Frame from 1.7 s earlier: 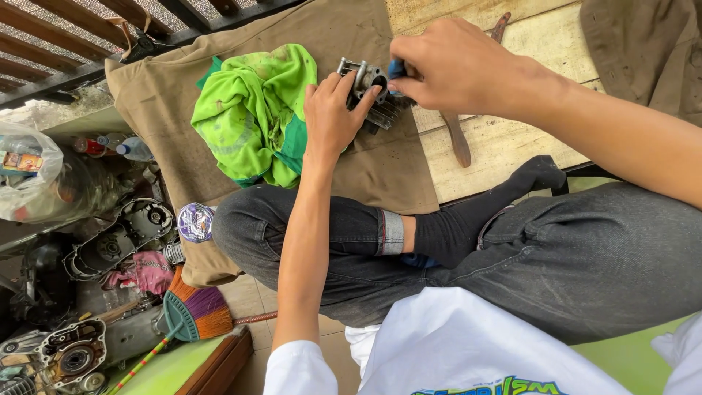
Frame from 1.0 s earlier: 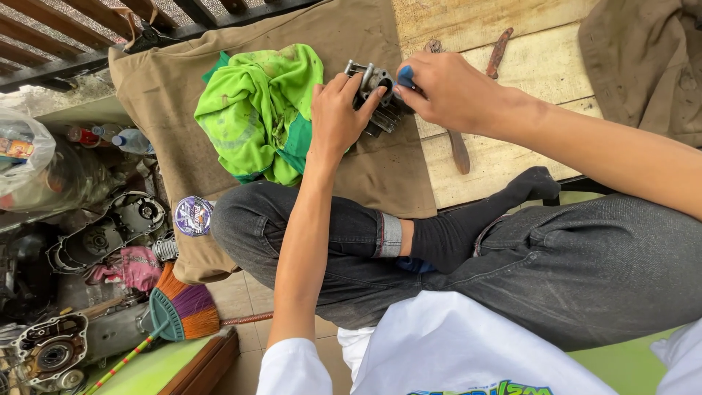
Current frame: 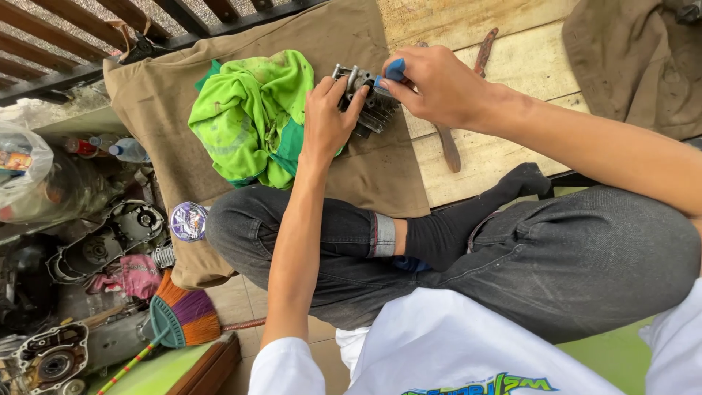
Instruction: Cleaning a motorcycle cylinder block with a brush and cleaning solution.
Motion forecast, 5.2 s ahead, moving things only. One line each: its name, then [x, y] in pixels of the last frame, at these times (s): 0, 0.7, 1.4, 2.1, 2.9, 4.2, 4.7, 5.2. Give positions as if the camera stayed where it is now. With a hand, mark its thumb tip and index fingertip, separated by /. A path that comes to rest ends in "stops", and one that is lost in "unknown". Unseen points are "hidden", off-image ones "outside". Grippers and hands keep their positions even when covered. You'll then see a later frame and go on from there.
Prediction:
blue-handled paintbrush: [391, 75] [388, 89] [445, 82] [416, 133] [414, 67] [400, 163] [402, 147] [415, 127]
left hand: [365, 89]/[352, 78] [365, 85]/[353, 75] [343, 78]/[332, 71] [334, 74]/[325, 71] [330, 74]/[325, 73] stops
right hand: [384, 86]/[391, 80] [385, 104]/[400, 98] [442, 87]/[445, 78] [426, 147]/[426, 139] [434, 73]/[437, 75] [409, 159]/[402, 156] [413, 140]/[408, 137] [426, 133]/[419, 130]

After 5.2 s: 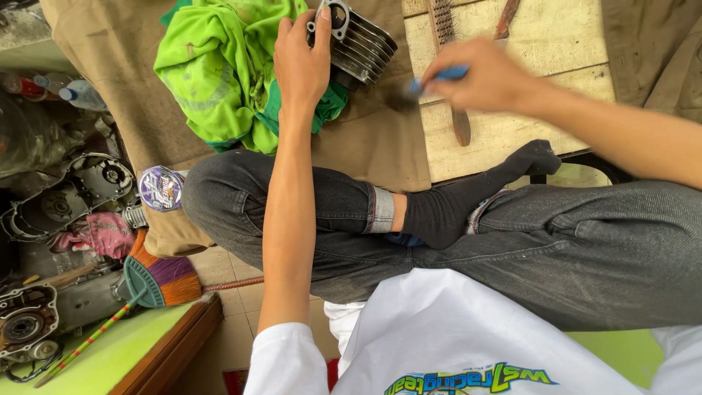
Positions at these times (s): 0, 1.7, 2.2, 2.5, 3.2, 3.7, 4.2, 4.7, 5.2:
finned metal cylinder block: [356, 44] [355, 39] [345, 37] stops
blue-handled paintbrush: [422, 84] hidden [414, 74] [407, 90] [406, 94] [405, 94] [403, 94] stops
left hand: [324, 12]/[316, 10] [320, 12]/[314, 6] [310, 25]/[305, 10] stops

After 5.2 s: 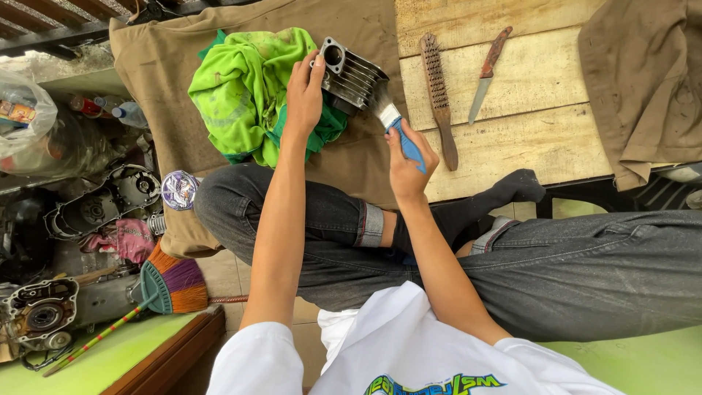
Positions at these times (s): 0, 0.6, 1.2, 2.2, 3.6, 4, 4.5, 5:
blue-handled paintbrush: [396, 125] [395, 127] [403, 126] [410, 142] [411, 129] [413, 116] [409, 124] [405, 131]
right hand: [390, 133]/[399, 118] [390, 133]/[397, 119] [400, 131]/[405, 119] [410, 139]/[408, 135] [408, 131]/[410, 127] [407, 128]/[411, 123] [405, 130]/[410, 124] [403, 133]/[407, 129]

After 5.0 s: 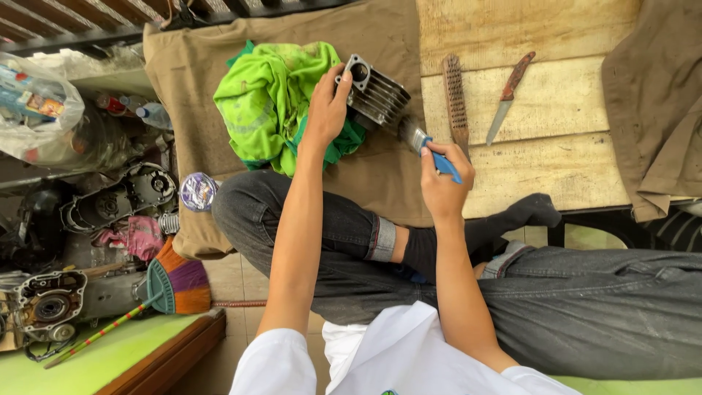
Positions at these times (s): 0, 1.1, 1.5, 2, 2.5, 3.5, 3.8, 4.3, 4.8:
blue-handled paintbrush: [426, 146] [438, 130] [442, 131] [425, 151] [421, 141] stops
left hand: [348, 74]/[345, 66] [348, 74]/[345, 65] [349, 73]/[347, 64] [353, 70]/[355, 65] [365, 77]/[363, 64] [365, 76]/[363, 64] [364, 74]/[363, 64] stops
right hand: [424, 148]/[428, 144] [466, 142]/[451, 133] [453, 140]/[452, 129] [429, 148]/[432, 147] [420, 149]/[425, 145] [426, 146]/[430, 142] [424, 147]/[428, 144] [424, 148]/[427, 146] [422, 150]/[426, 150]

